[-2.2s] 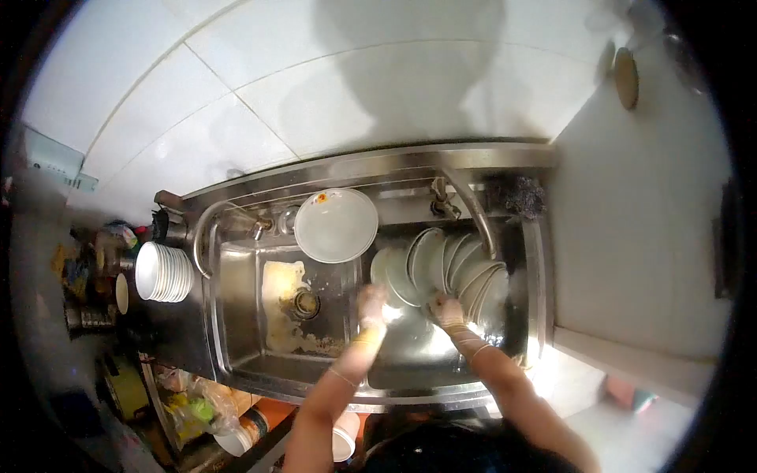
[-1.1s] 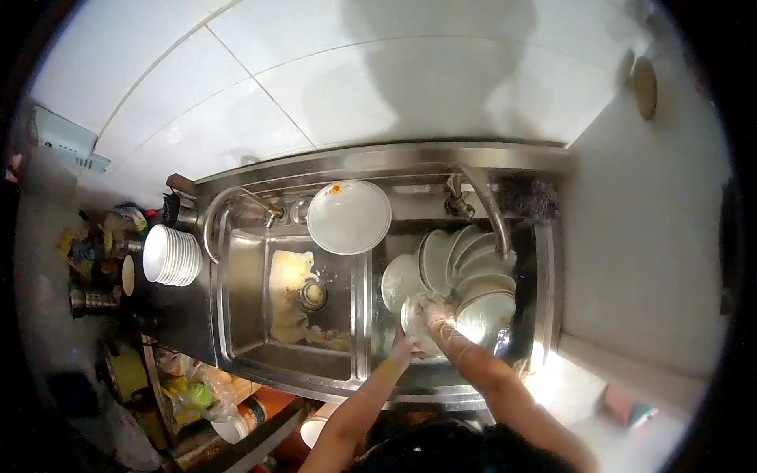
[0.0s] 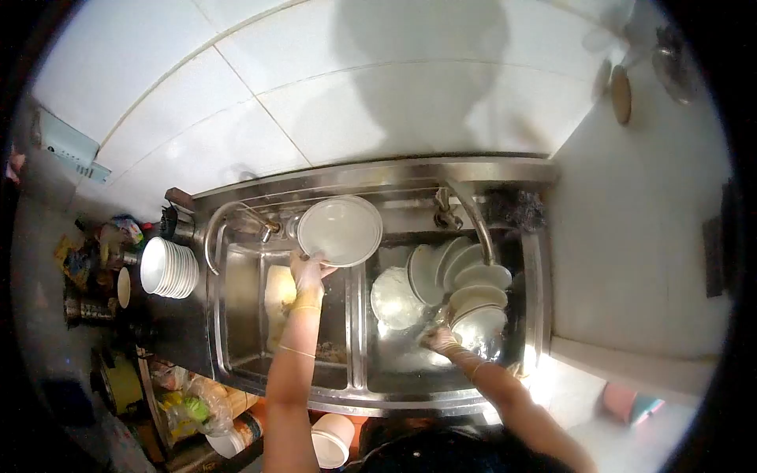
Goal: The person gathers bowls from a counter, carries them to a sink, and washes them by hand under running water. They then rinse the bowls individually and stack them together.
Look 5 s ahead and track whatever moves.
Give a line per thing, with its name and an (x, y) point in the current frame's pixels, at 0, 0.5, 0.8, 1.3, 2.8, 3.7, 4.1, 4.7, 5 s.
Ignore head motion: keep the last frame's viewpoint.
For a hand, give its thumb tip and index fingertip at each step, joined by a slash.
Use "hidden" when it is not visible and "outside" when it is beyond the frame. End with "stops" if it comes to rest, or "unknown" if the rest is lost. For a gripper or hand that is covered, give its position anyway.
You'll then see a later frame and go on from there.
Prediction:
white bowl with orange flower: (397, 298) (393, 294) (401, 315) (407, 329) (343, 229) stops
white bowl with orange flower: (425, 273) (425, 273) (425, 273) (425, 273) (419, 273) (407, 298) (407, 307) (420, 327) (408, 311)
left hand: (318, 250)/(314, 244) (389, 319)/(387, 315) (396, 339)/(395, 331) (404, 351)/(390, 336) (414, 290)/(403, 282) (418, 323)/(409, 304) (427, 333)/(415, 332) (410, 331)/(408, 326) (386, 327)/(389, 314)
right hand: (424, 342)/(429, 337) (424, 308)/(422, 311) (404, 328)/(403, 318) (409, 318)/(413, 308) (450, 299)/(439, 296) (410, 299)/(411, 291) (441, 299)/(442, 292) (456, 304)/(451, 300) (462, 315)/(459, 311)

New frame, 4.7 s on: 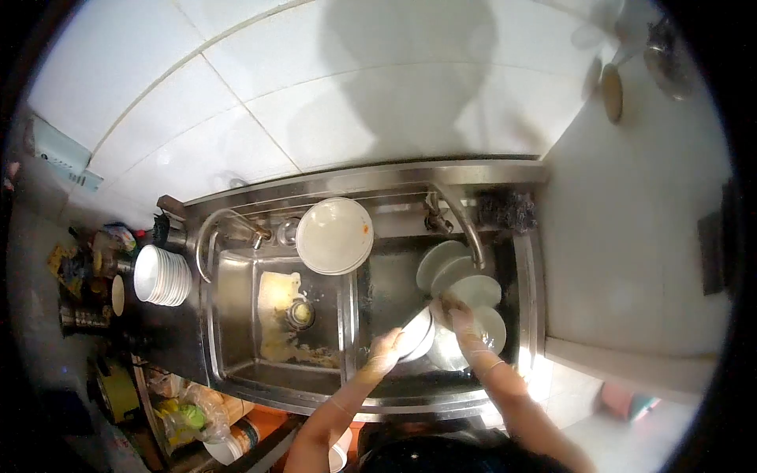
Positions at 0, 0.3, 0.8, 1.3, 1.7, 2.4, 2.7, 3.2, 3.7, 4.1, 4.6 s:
white bowl with orange flower: (413, 331) (399, 316) (329, 233) (332, 233) (332, 233) (332, 233) (332, 233) hidden hidden hidden hidden
white bowl with orange flower: hidden (403, 351) (403, 351) (395, 333) (399, 323) (394, 321) (395, 322) (323, 239) (324, 231) stops
white bowl with orange flower: (453, 344) (453, 344) (453, 344) (453, 344) (453, 344) (453, 344) (453, 344) (448, 339) (440, 344) stops
left hand: (403, 336)/(401, 331) (376, 333)/(379, 321) (331, 274)/(339, 261) (392, 346)/(375, 335) (392, 335)/(378, 331) (387, 345)/(367, 327) (364, 343)/(367, 317) (308, 276)/(303, 260) (361, 308)/(362, 310) (417, 333)/(418, 340) (417, 349)/(414, 343)
right hand: (449, 307)/(444, 303) (455, 318)/(452, 314) (425, 342)/(428, 337) (410, 330)/(418, 330) (397, 317)/(401, 310) (380, 339)/(381, 330) (421, 349)/(421, 336) (459, 327)/(460, 323) (446, 357)/(448, 343) (427, 358)/(430, 350) (423, 345)/(428, 341)

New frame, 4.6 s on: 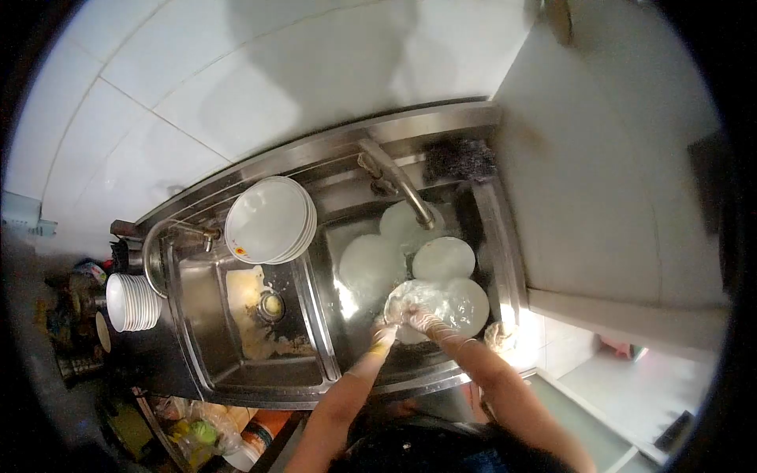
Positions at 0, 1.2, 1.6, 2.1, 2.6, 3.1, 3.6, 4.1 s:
white bowl with orange flower: (414, 309) (257, 220) (263, 212) (263, 212) (263, 212) (263, 212) hidden hidden
white bowl with orange flower: hidden (407, 316) (408, 317) (405, 310) (404, 305) (298, 257) (258, 217) (265, 212)
left hand: (395, 321)/(391, 315) (246, 253)/(249, 247) (385, 325)/(381, 323) (386, 311)/(380, 315) (379, 323)/(381, 317) (274, 308)/(271, 290) (249, 254)/(253, 245) (378, 308)/(384, 305)
right hand: (399, 316)/(404, 311) (400, 319)/(399, 302) (414, 317)/(418, 297) (422, 321)/(424, 314) (391, 342)/(389, 327) (418, 307)/(421, 302) (396, 306)/(399, 296) (387, 298)/(400, 292)

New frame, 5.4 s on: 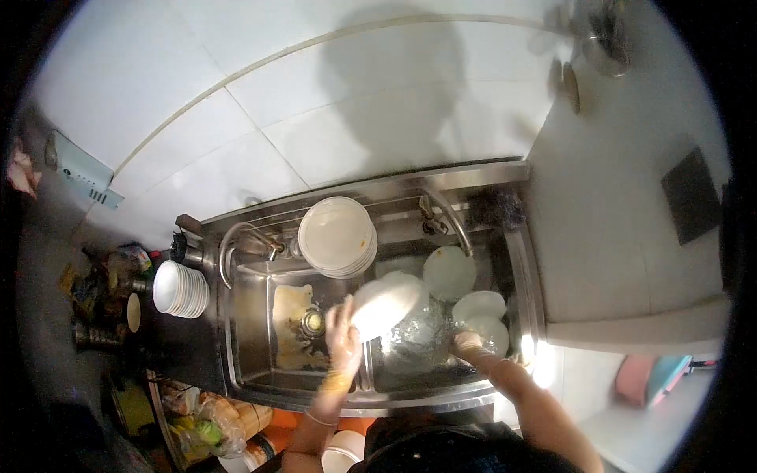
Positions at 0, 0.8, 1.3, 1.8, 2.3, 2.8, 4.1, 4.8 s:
white bowl with orange flower: (384, 307) (335, 228) (335, 228) (335, 228) (335, 228) (335, 228) hidden hidden
white bowl with orange flower: (405, 292) (405, 292) (400, 306) (415, 324) (421, 327) (355, 277) (328, 234) (328, 234)
white bowl with orange flower: (485, 338) (485, 338) (485, 338) (485, 338) (485, 338) (478, 344) (450, 344) (415, 324)
left hand: (349, 328)/(346, 300) (350, 288)/(354, 284) (396, 325)/(397, 324) (409, 346)/(412, 340) (404, 345)/(397, 323) (334, 305)/(320, 283) (438, 332)/(440, 331) (391, 336)/(392, 309)
right hand: (449, 350)/(456, 343) (447, 351)/(456, 347) (430, 307)/(434, 301) (406, 337)/(406, 330) (412, 352)/(410, 345) (484, 332)/(487, 324) (460, 352)/(464, 350) (450, 347)/(455, 344)

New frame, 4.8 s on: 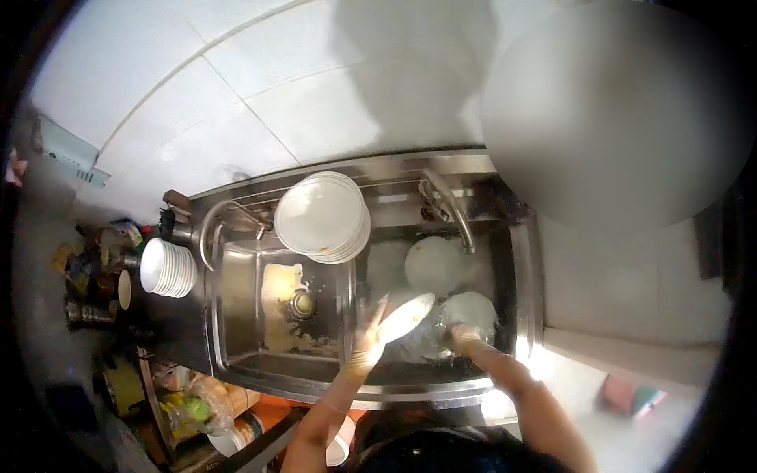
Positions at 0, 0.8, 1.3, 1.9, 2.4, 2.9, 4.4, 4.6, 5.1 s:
white bowl with orange flower: (406, 317) (317, 213) stops
white bowl with orange flower: (467, 317) (461, 319) (457, 317) (454, 321) (428, 315) (421, 315) (317, 210) stops
white bowl with orange flower: (434, 265) (434, 265) (434, 265) (434, 265) (434, 265) (434, 265) (429, 286) (427, 305) (421, 315)
left hand: (379, 329)/(382, 301) (306, 248)/(308, 241) (425, 315)/(432, 321) (432, 330)/(440, 332) (413, 329)/(406, 304) (399, 309)/(398, 311) (342, 278)/(347, 273) (408, 321)/(397, 319) (406, 331)/(399, 327)
right hand: (442, 342)/(447, 339) (450, 325)/(454, 316) (446, 308)/(450, 305) (452, 314)/(463, 306) (440, 330)/(438, 320) (402, 324)/(399, 319) (433, 319)/(431, 312) (440, 342)/(438, 339) (436, 315)/(444, 311)

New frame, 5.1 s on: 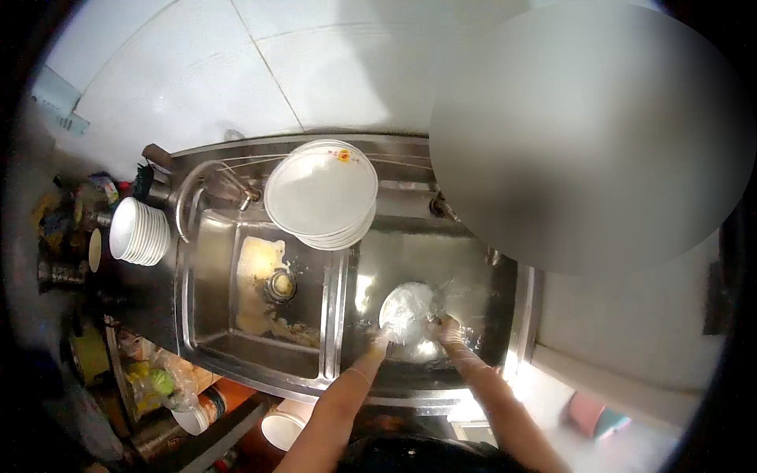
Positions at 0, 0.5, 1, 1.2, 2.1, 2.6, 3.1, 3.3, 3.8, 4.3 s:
white bowl with orange flower: (321, 188) (321, 188) (321, 188) (321, 188) (404, 286) (339, 379) (317, 383) stops
white bowl with orange flower: (409, 313) (407, 318) (391, 328) (358, 327) (288, 357) (307, 383) hidden hidden hidden hidden
left hand: (391, 328)/(382, 322) (394, 338)/(395, 336) (366, 336)/(367, 307) (338, 342)/(327, 311) (263, 354)/(261, 329) (295, 378)/(301, 365) (288, 373)/(284, 351) stops
right hand: (427, 316)/(434, 312) (396, 313)/(394, 303) (419, 310)/(422, 299) (391, 242)/(390, 229) (431, 329)/(429, 301) (366, 399)/(376, 375) (342, 402)/(359, 381) (340, 389)/(348, 368) (320, 359)/(319, 353) (340, 347)/(339, 343)

